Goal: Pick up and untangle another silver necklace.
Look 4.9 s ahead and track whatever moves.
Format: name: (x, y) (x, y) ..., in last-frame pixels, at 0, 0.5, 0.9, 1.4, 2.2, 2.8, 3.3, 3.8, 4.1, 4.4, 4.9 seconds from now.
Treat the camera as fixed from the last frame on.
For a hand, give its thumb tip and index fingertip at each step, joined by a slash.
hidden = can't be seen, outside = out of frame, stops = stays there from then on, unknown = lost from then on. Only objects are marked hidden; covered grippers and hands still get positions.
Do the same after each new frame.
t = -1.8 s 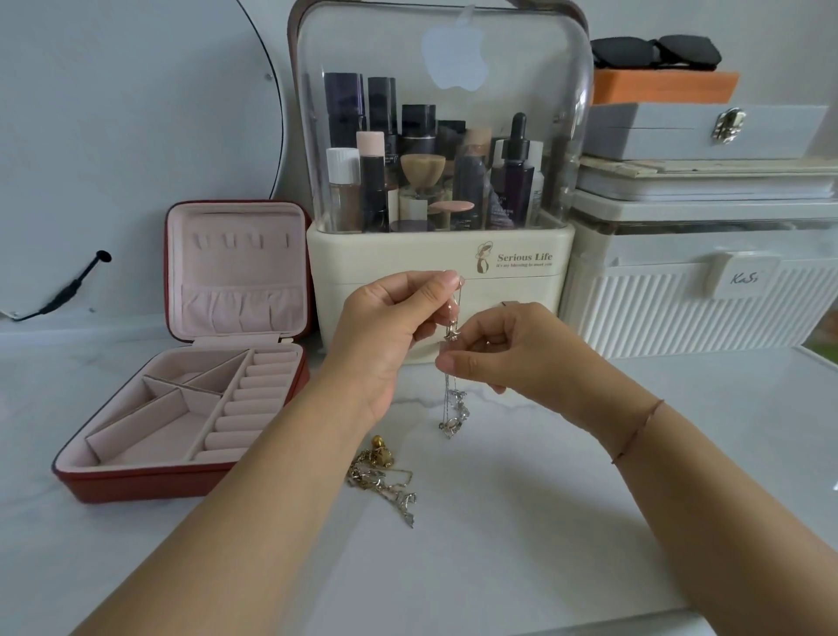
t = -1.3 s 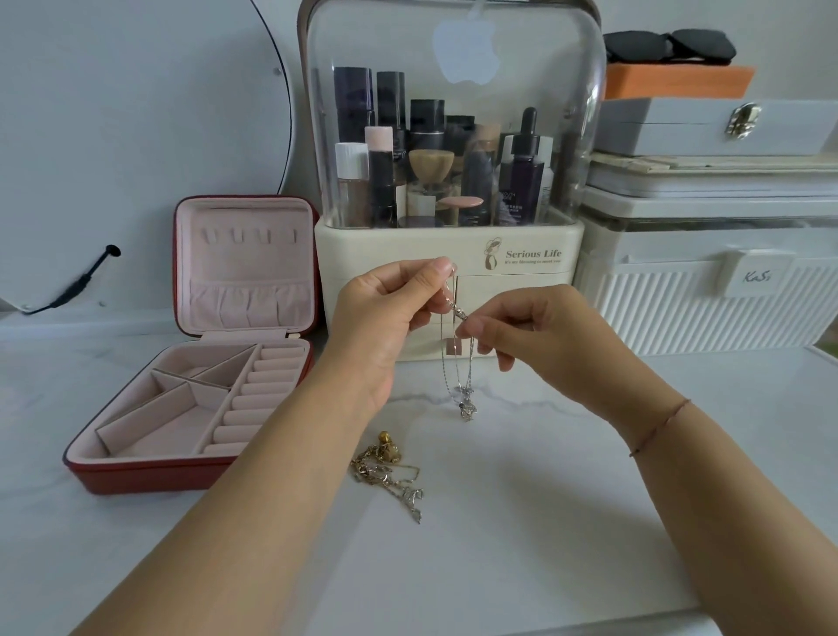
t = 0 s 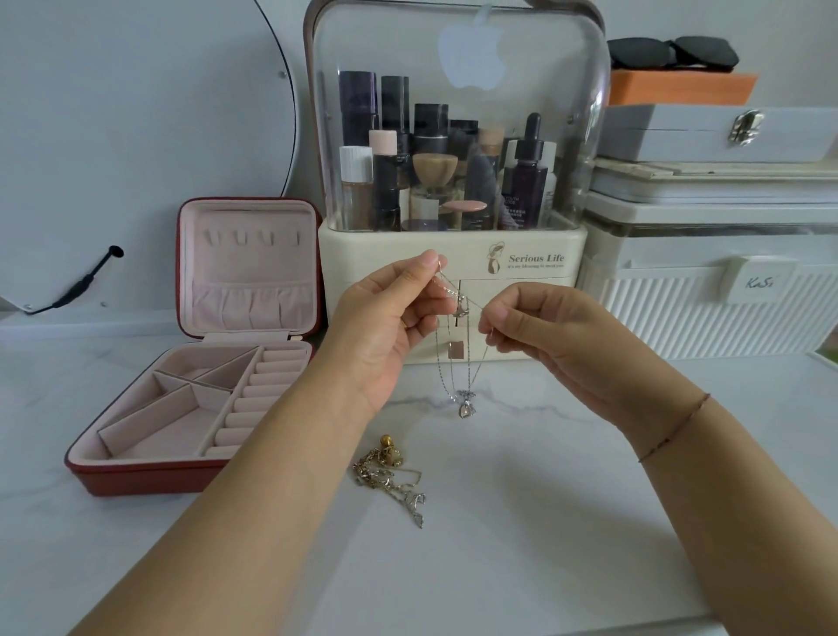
silver necklace with oval pendant: (471, 367) (488, 393) (499, 411) (489, 403) (487, 418) (480, 399) (520, 370) (610, 400) (619, 438) stops
silver necklace with small charm: (448, 361) (449, 373) (457, 379) (458, 377) (458, 365) (451, 366) (464, 308) (488, 304) (486, 318) (498, 350) (556, 409)
left hand: (436, 256)/(448, 264) (442, 262)/(455, 268) (447, 264)/(460, 270) (449, 263)/(458, 269) (448, 262)/(460, 271) (435, 252)/(452, 256) (419, 251)/(433, 260) (413, 271)/(424, 278) (414, 286)/(424, 295) (441, 312)/(444, 322) (519, 341)/(522, 346)
right hand: (485, 315)/(484, 327) (475, 344)/(475, 339) (467, 365)/(457, 359) (473, 343)/(468, 353) (476, 371)/(450, 373) (489, 372)/(495, 375) (517, 296)/(527, 302) (598, 239)/(623, 284) (639, 263)/(623, 284) (616, 277)/(600, 296) (584, 266)/(569, 291)

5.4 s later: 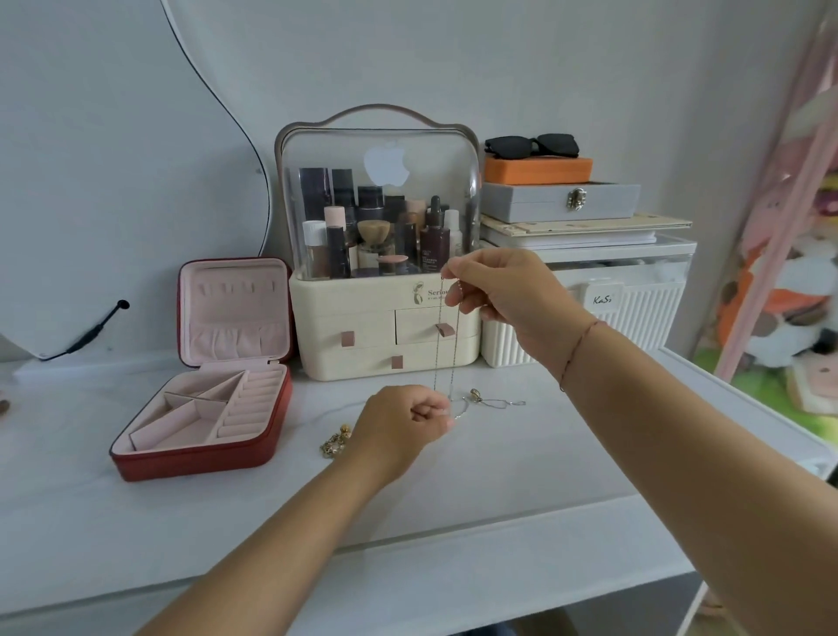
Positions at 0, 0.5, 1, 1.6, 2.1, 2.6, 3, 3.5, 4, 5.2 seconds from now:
silver necklace with small charm: (445, 361) (438, 358) (451, 407) (448, 428) (445, 427) (441, 430) (442, 425) (441, 427) (443, 419) (445, 442)
left hand: (451, 416)/(453, 406) (464, 405)/(465, 409) (442, 394)/(457, 401) (440, 398)/(451, 406) (446, 416)/(450, 406) (443, 406)/(446, 408) (448, 396)/(453, 397) (438, 400)/(443, 401) (439, 409)/(438, 416) (455, 403)/(461, 400)
right hand: (452, 263)/(443, 278) (435, 266)/(427, 280) (451, 383)/(443, 393) (450, 413)/(449, 411) (449, 402)/(444, 406) (448, 397)/(444, 405) (455, 388)/(449, 397) (447, 399)/(439, 398) (452, 405)/(449, 404) (455, 393)/(456, 409)

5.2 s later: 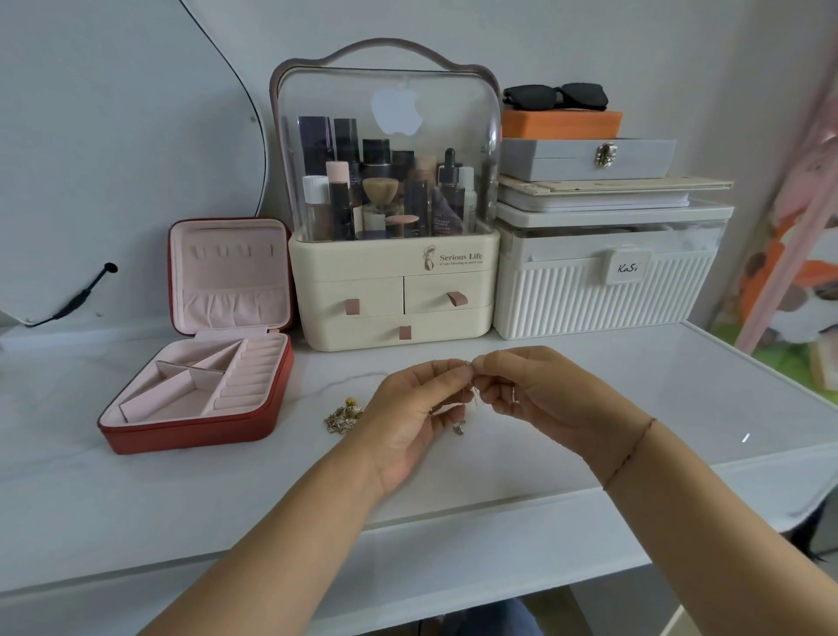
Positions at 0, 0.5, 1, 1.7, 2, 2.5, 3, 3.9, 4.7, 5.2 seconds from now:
silver necklace with oval pendant: hidden hidden (471, 402) (474, 398) (474, 392) (475, 391) (466, 379) (474, 359) (454, 344) (457, 340)
silver necklace with small charm: (462, 417) (462, 419) (450, 424) (450, 427) (447, 423) (447, 423) (447, 423) (447, 423) (437, 406) (435, 399)
left hand: (472, 376)/(478, 373) (469, 374)/(470, 369) (464, 369)/(477, 368) (454, 382)/(461, 400) (443, 371)/(411, 412) (470, 370)/(474, 366) (443, 373)/(444, 379) (428, 321)/(433, 326) (423, 309)/(426, 313) (413, 284)/(417, 290)
right hand: (470, 365)/(473, 383) (467, 364)/(470, 383) (474, 360)/(478, 383) (484, 350)/(472, 363) (477, 347)/(472, 362) (473, 353)/(469, 370) (483, 357)/(480, 365) (509, 345)/(503, 343) (469, 365)/(471, 374) (480, 320)/(483, 339)

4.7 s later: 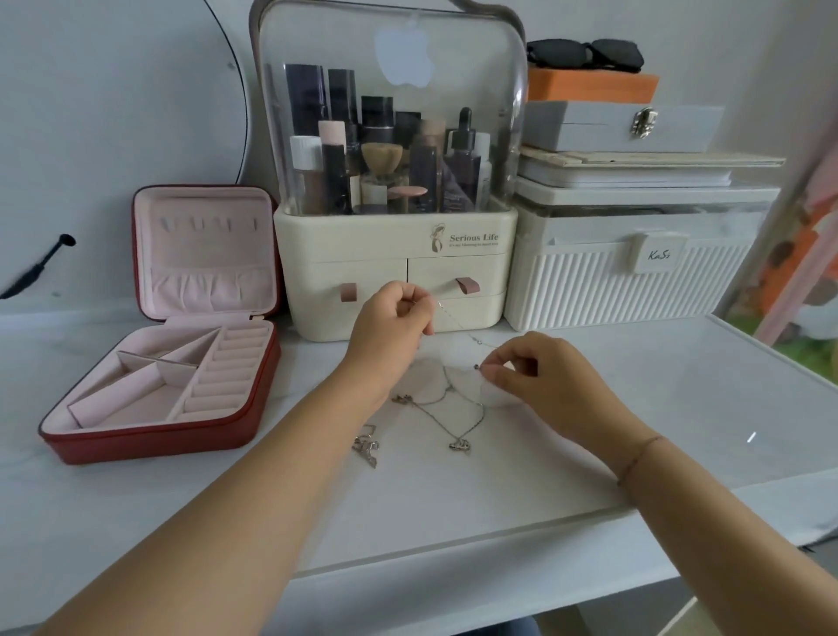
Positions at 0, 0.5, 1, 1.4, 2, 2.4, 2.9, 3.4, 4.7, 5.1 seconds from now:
silver necklace with oval pendant: (465, 338) (471, 336) (466, 340) (473, 320) (448, 359) (445, 378) (454, 378) (473, 391) (489, 313) (488, 311)
silver necklace with small charm: (448, 413) (450, 409) (453, 409) (451, 416) (454, 429) stops
left hand: (430, 297)/(434, 302) (421, 269)/(426, 275) (423, 262)/(425, 270) (425, 260)/(429, 268) (430, 265)/(433, 273) (433, 281)/(436, 289) (432, 293)/(432, 298) (445, 374)/(466, 365) (489, 246)/(490, 212) (521, 243)/(523, 245)
right hand: (482, 363)/(484, 373) (501, 313)/(504, 336) (498, 334)/(496, 333) (477, 395)/(482, 387) (465, 388)/(458, 389) (469, 394)/(478, 395) (481, 368)/(485, 383) (492, 373)/(505, 377) (527, 247)/(520, 220) (560, 144)/(539, 121)

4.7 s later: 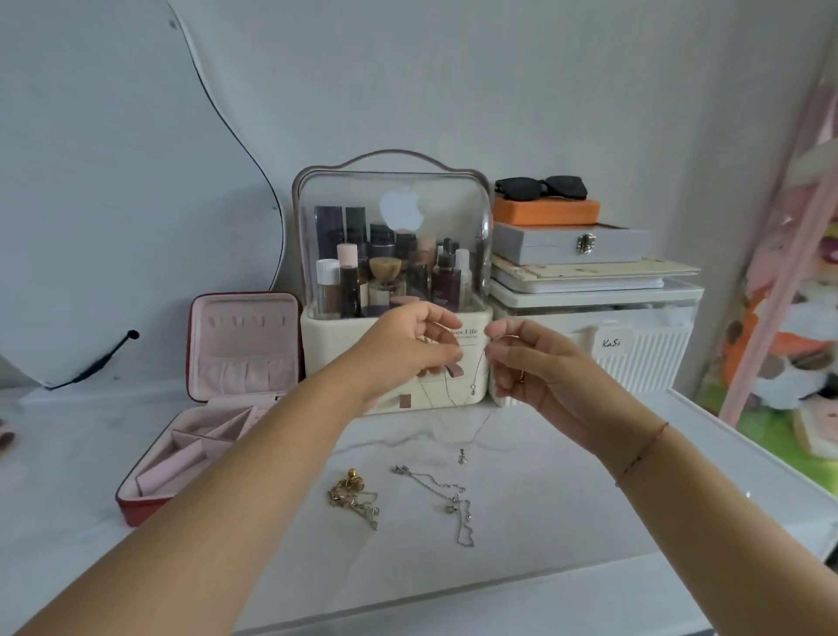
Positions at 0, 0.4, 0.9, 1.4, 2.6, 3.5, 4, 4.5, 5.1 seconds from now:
silver necklace with oval pendant: (461, 404) (470, 390) (545, 366) (548, 366) (513, 465) (532, 472) (499, 455) stops
silver necklace with small charm: (445, 498) (445, 498) (445, 498) (445, 498) (445, 498) (445, 498) (445, 498) (435, 486) (442, 470)
left hand: (461, 352)/(462, 326) (483, 351)/(486, 352) (521, 311)/(523, 304) (538, 269)/(540, 278) (444, 398)/(453, 396) (478, 431)/(466, 405) (409, 457)/(416, 448) (402, 453)/(398, 455) (384, 403)/(388, 400)
right hand: (487, 355)/(481, 335) (499, 294)/(486, 278) (529, 275)/(517, 261) (504, 417)/(495, 404) (547, 522)/(545, 502) (569, 551)/(554, 513) (466, 522)/(463, 513) (457, 511)/(463, 520) (501, 495)/(487, 484)

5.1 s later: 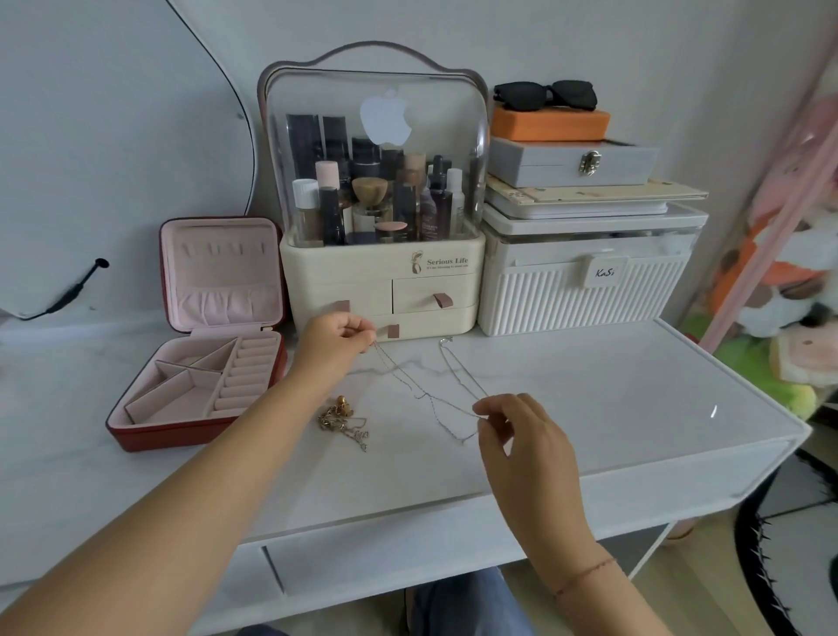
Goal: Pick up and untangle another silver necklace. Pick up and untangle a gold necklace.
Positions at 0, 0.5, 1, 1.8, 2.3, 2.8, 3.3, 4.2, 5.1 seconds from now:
silver necklace with small charm: (429, 397) (429, 417) (434, 423) (453, 410) (453, 410) (444, 393) (411, 377) stops
tangled gold necklace: (343, 421) (343, 421) (343, 421) (343, 421) (343, 421) (343, 421) (324, 420) (362, 307) (372, 321)
left hand: (372, 333)/(375, 330) (385, 380)/(386, 356) (409, 403)/(392, 365) (429, 382)/(414, 348) (436, 377)/(418, 344) (414, 365)/(395, 349) (333, 410)/(337, 410) (380, 301)/(378, 301) (382, 338)/(395, 331)
right hand: (486, 420)/(472, 410) (489, 459)/(482, 446) (482, 497)/(470, 458) (486, 504)/(475, 460) (488, 494)/(475, 454) (462, 487)/(453, 444) (334, 408)/(340, 387) (379, 300)/(373, 300) (393, 309)/(393, 315)

